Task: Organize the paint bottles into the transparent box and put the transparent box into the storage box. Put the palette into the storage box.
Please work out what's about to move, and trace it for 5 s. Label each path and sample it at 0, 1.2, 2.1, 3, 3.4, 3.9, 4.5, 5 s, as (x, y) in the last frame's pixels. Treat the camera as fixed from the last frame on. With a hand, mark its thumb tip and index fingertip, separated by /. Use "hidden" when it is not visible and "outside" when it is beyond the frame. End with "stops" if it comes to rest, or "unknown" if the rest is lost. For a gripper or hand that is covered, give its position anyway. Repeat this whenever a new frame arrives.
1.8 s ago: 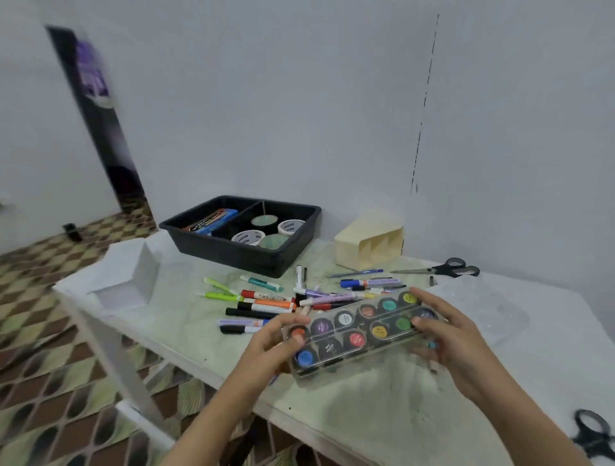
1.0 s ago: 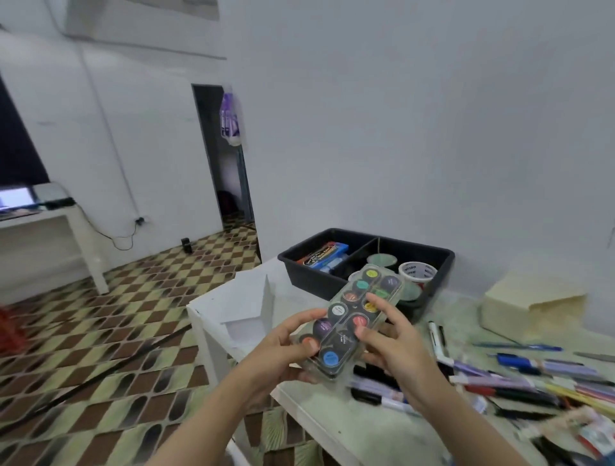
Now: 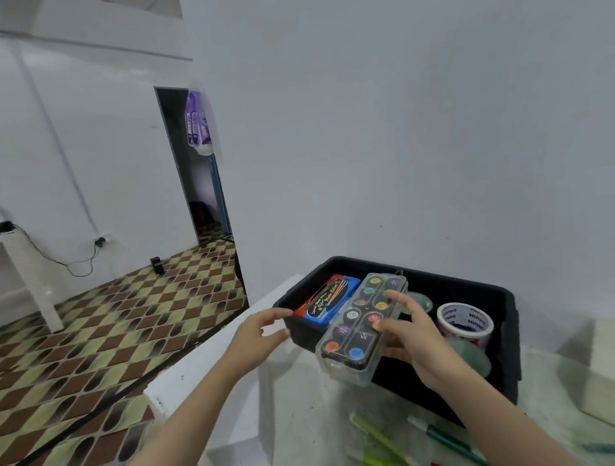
transparent box of paint bottles: (363, 325) (316, 289) (317, 278) (321, 298) stops
white paint palette: outside outside outside outside outside outside outside (443, 325)
left hand: (290, 326)/(296, 309) (282, 315)/(305, 278) (336, 301)/(346, 284) (475, 418)/(483, 406) outside outside outside (406, 321)/(417, 291)
right hand: (372, 325)/(379, 294) (305, 306)/(333, 279) (379, 339)/(384, 331) outside outside outside outside (559, 338)/(540, 315)

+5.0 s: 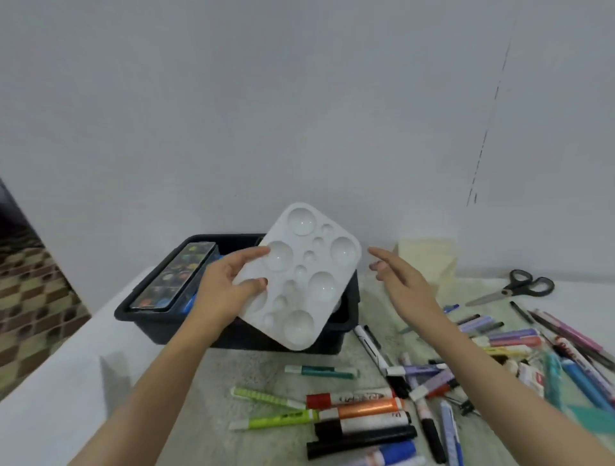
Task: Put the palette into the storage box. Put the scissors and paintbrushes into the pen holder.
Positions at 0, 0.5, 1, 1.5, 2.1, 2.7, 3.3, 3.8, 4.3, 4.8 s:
white paint palette: (299, 275) (187, 265) (202, 276) (226, 267) stops
cream pen holder: (427, 265) (427, 265) (427, 265) (427, 265) (414, 268) (414, 278) (400, 272) stops
large black-handled scissors: (511, 289) (511, 289) (511, 289) (511, 289) (511, 289) (511, 289) (511, 289) (511, 289) (511, 289) (530, 273)
left hand: (265, 280)/(270, 249) (165, 259)/(171, 230) (192, 269)/(194, 244) (301, 281)/(311, 262) (406, 254)/(401, 243) (415, 271)/(394, 251) (394, 281)/(384, 244) (414, 288)/(386, 251) (424, 284)/(424, 256) (481, 282)/(480, 262)
right hand: (376, 260)/(364, 246) (326, 294)/(342, 269) (330, 294)/(347, 269) (413, 281)/(440, 256) (409, 271)/(437, 234) (438, 284)/(440, 254) (432, 288)/(432, 259) (455, 279)/(449, 264) (535, 289)/(537, 285) (552, 271)/(552, 270)

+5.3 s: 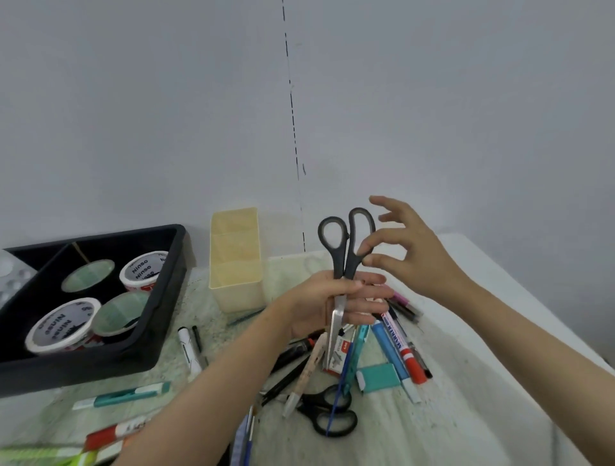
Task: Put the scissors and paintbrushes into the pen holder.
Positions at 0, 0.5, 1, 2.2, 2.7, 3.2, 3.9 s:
large black-handled scissors: (343, 269) (341, 326) (330, 353) (284, 345) (265, 324) stops
small black-handled scissors: hidden (558, 441) (548, 394) (287, 334) (267, 310) stops
medium black-handled scissors: (323, 408) (323, 408) (323, 408) (323, 408) (323, 408) (324, 411) (336, 358)
left hand: (364, 285)/(384, 282) (366, 328)/(388, 325) (354, 348)/(381, 358) (306, 359)/(324, 347) (288, 325)/(303, 316) stops
right hand: (363, 260)/(359, 255) (481, 330)/(479, 309) (536, 397)/(550, 370) (349, 324)/(340, 329) (343, 394)/(356, 400) (348, 396)/(361, 405) (373, 342)/(365, 342)

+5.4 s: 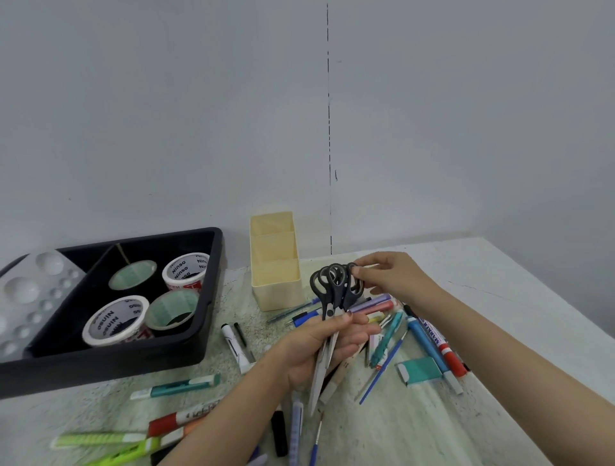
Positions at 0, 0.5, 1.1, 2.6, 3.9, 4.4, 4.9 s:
large black-handled scissors: (330, 315) (325, 305) (318, 189) (278, 203) (281, 200) (281, 201) (289, 202)
small black-handled scissors: (335, 304) (330, 298) (324, 188) (283, 210) (279, 219) (268, 222) (269, 222)
medium black-handled scissors: (346, 296) (336, 294) (328, 182) (284, 204) (278, 216) stops
left hand: (353, 317)/(370, 323) (345, 313)/(364, 318) (258, 274)/(255, 256) (269, 282)/(248, 259) (276, 221)/(271, 209) (266, 226)/(252, 209) (268, 229)/(250, 206)
right hand: (349, 269)/(350, 263) (332, 276)/(319, 259) (327, 170)/(322, 151) (277, 206)/(269, 192) (296, 189)/(284, 192) (293, 195)/(282, 185) (294, 202)/(289, 185)

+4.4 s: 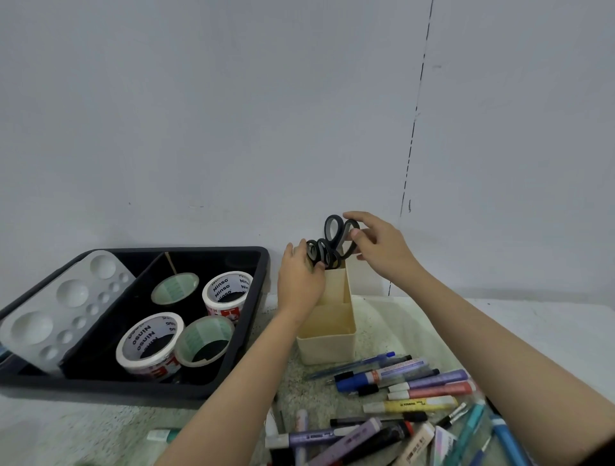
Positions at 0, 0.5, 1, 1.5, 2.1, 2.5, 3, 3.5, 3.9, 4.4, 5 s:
large black-handled scissors: (339, 237) (349, 238) (351, 241) (340, 228) (335, 226) (335, 226) (340, 225) (341, 225) (325, 229) stops
small black-handled scissors: (320, 254) (321, 253) (324, 252) (320, 251) (320, 252) (328, 253) (329, 256) (324, 253) (326, 253) (329, 252) (333, 257)
left hand: (317, 258)/(304, 235) (319, 262)/(302, 231) (311, 267)/(311, 233) (308, 263)/(308, 235) (307, 262)/(315, 233) (312, 262)/(318, 228) (307, 264)/(313, 224) (323, 252)/(313, 211) (317, 252)/(308, 203) (314, 255)/(315, 248) (312, 261)/(318, 252)
right hand: (354, 228)/(342, 214) (355, 236)/(350, 214) (362, 246)/(355, 220) (362, 215)/(341, 195) (333, 253)/(343, 247) (346, 248)/(351, 238) (350, 227)/(357, 207) (364, 220)/(358, 222) (340, 242)/(342, 239) (342, 242)/(343, 240) (343, 250)/(345, 243)

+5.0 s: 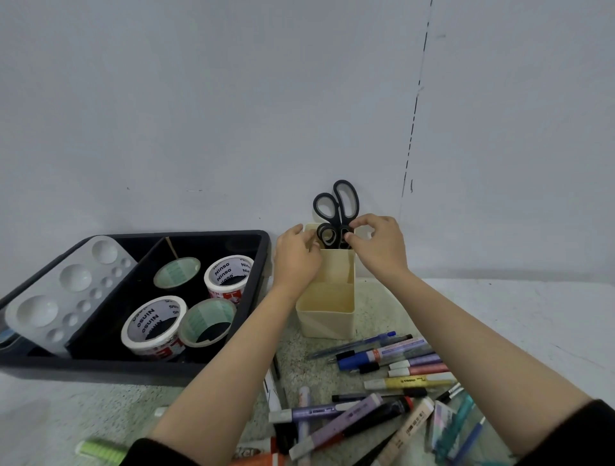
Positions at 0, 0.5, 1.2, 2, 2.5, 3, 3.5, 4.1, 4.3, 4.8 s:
thin blue paintbrush: (469, 441) (469, 441) (469, 441) outside outside outside outside outside outside outside
left hand: (313, 243)/(319, 235) (313, 247)/(318, 232) (303, 321)/(310, 294) (322, 406)/(345, 400) (362, 408)/(398, 430) (299, 433)/(316, 444) outside outside outside outside
right hand: (343, 232)/(346, 225) (353, 239)/(348, 222) (383, 304)/(372, 296) outside outside outside outside outside outside outside

